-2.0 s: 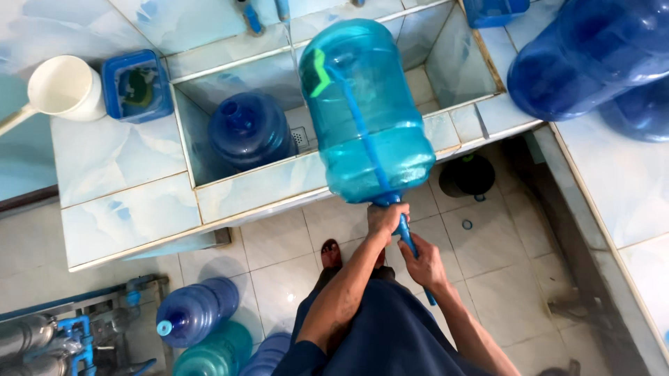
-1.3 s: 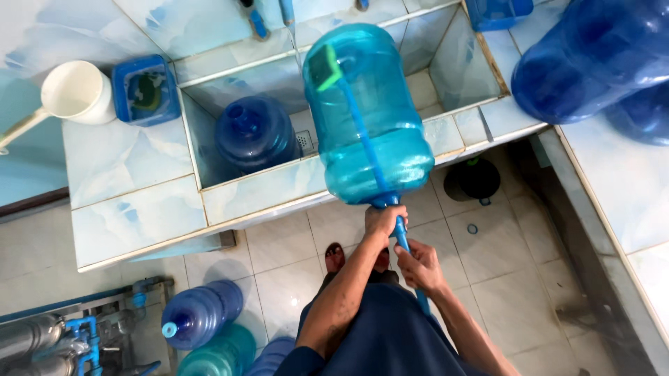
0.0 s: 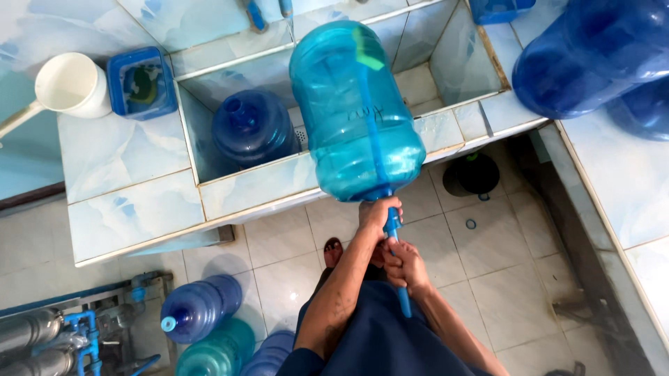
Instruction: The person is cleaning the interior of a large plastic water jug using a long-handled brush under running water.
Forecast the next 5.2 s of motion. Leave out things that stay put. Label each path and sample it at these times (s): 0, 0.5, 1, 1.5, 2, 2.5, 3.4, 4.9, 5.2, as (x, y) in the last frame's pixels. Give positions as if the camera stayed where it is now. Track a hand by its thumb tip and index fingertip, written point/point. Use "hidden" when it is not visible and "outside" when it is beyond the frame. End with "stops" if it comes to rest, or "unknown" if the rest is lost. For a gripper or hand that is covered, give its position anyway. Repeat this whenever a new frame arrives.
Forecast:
large teal plastic water jug: (355, 113) (361, 111) (359, 115) (371, 111) (361, 114) (366, 109) (376, 108) (352, 115) (364, 106)
left hand: (405, 204)/(400, 207) (408, 203)/(405, 209) (410, 204)/(402, 206) (405, 202)/(401, 198) (407, 198)/(401, 201) (412, 198)/(406, 201) (410, 196)/(409, 192) (413, 200)/(407, 200) (398, 199)/(397, 195)
right hand: (392, 238)/(389, 249) (393, 241)/(393, 251) (396, 241)/(402, 253) (395, 241)/(401, 256) (398, 238)/(398, 252) (393, 236)/(399, 251) (395, 236)/(404, 252) (402, 238)/(407, 250) (388, 236)/(393, 250)

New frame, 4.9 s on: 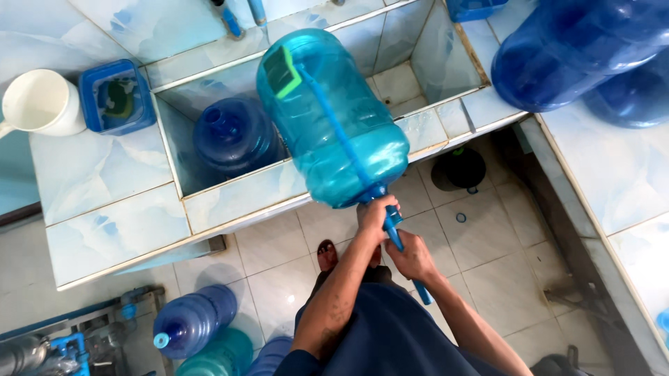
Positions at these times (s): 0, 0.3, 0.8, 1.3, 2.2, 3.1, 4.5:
large teal plastic water jug: (332, 119) (344, 110) (331, 116) (335, 113) (342, 115) (357, 113) (359, 111)
long blue-handled brush with green sponge head: (364, 180) (363, 177) (360, 179) (363, 179) (389, 233) (380, 191) (406, 237)
left hand: (398, 201)/(393, 201) (384, 202)/(383, 197) (386, 204)/(379, 204) (389, 203)/(383, 204) (392, 210)/(388, 213) (403, 204)/(400, 203) (402, 208)/(406, 196)
right hand: (389, 240)/(395, 252) (375, 239)/(381, 252) (368, 241)/(375, 256) (369, 240)/(374, 254) (389, 255)/(390, 251) (403, 262)/(409, 266) (412, 282)/(423, 270)

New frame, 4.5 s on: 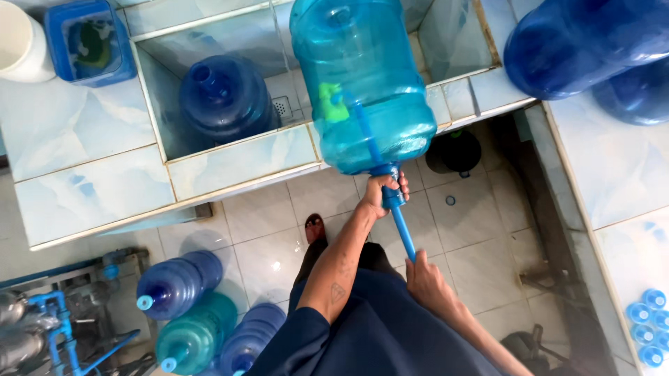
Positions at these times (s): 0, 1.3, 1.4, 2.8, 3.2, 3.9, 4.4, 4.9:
large teal plastic water jug: (363, 78) (363, 93) (360, 94) (366, 90) (368, 85) (364, 91) stops
long blue-handled brush with green sponge head: (398, 216) (401, 219) (381, 173) (405, 224) (407, 226) (396, 182) (407, 209) (412, 219)
left hand: (398, 186)/(403, 174) (410, 193)/(409, 186) (410, 193)/(409, 186) (422, 189)/(415, 188) (414, 185)/(412, 185) (419, 182)/(418, 188) stops
right hand: (400, 260)/(413, 250) (400, 257)/(409, 248) (396, 249)/(405, 240) (412, 272)/(422, 261) (418, 276)/(430, 263) (409, 248)/(417, 241) (415, 255)/(424, 249) (408, 230)/(415, 221)

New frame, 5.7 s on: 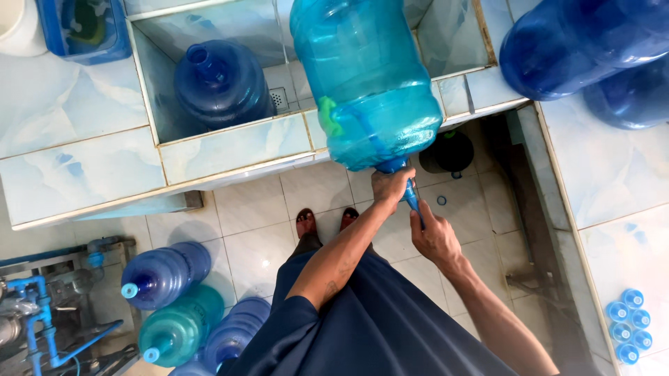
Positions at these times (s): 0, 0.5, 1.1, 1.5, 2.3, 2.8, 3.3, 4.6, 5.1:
large teal plastic water jug: (365, 74) (363, 73) (365, 71) (362, 70) (355, 72) (351, 73) (347, 71) (342, 72) (337, 75)
long blue-handled brush with green sponge head: (414, 204) (403, 198) (400, 198) (399, 202) (388, 185) (385, 186) (385, 192) (385, 201) (386, 204)
left hand: (418, 173)/(412, 177) (414, 168)/(403, 167) (408, 175)/(402, 174) (413, 170)/(400, 169) (399, 172)/(395, 178) (401, 171)/(393, 172) (398, 170)/(392, 172) (398, 169)/(390, 170) (401, 171)/(385, 170)
right hand: (413, 214)/(417, 203) (404, 207)/(399, 208) (403, 214)/(398, 221) (397, 212)/(396, 220) (394, 213)/(381, 220) (391, 209)/(384, 219) (387, 207)/(382, 219) (380, 210)/(388, 223) (384, 226)/(388, 226)

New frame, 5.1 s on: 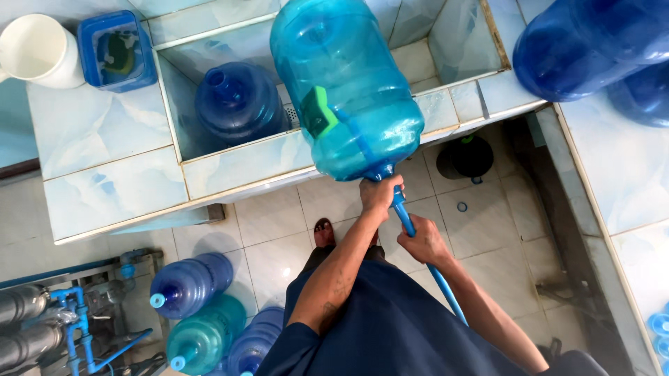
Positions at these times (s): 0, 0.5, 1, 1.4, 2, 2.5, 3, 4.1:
large teal plastic water jug: (347, 88) (349, 85) (349, 83) (355, 84) (350, 86) (355, 86) (356, 86) (376, 86)
left hand: (415, 179)/(399, 178) (407, 179)/(398, 178) (406, 169)/(401, 173) (409, 179)/(404, 177) (401, 182)/(397, 181) (409, 183)/(400, 183) (415, 181)/(403, 177) (413, 188)/(410, 187)
right hand: (400, 234)/(404, 234) (393, 241)/(401, 240) (393, 247)/(404, 245) (398, 248)/(406, 246) (394, 231)/(402, 244) (414, 229)/(395, 228) (409, 220)/(396, 236) (409, 215)/(400, 237)

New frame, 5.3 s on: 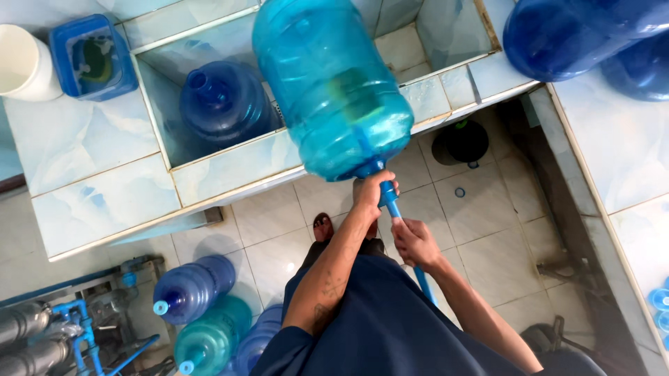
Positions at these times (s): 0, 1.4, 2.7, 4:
large teal plastic water jug: (331, 87) (320, 94) (333, 83) (329, 80)
left hand: (396, 173)/(391, 176) (391, 173)/(383, 174) (397, 162)/(389, 165) (381, 151)/(387, 156)
right hand: (394, 217)/(394, 239) (383, 216)/(387, 236) (393, 228)/(403, 249) (391, 228)/(401, 252)

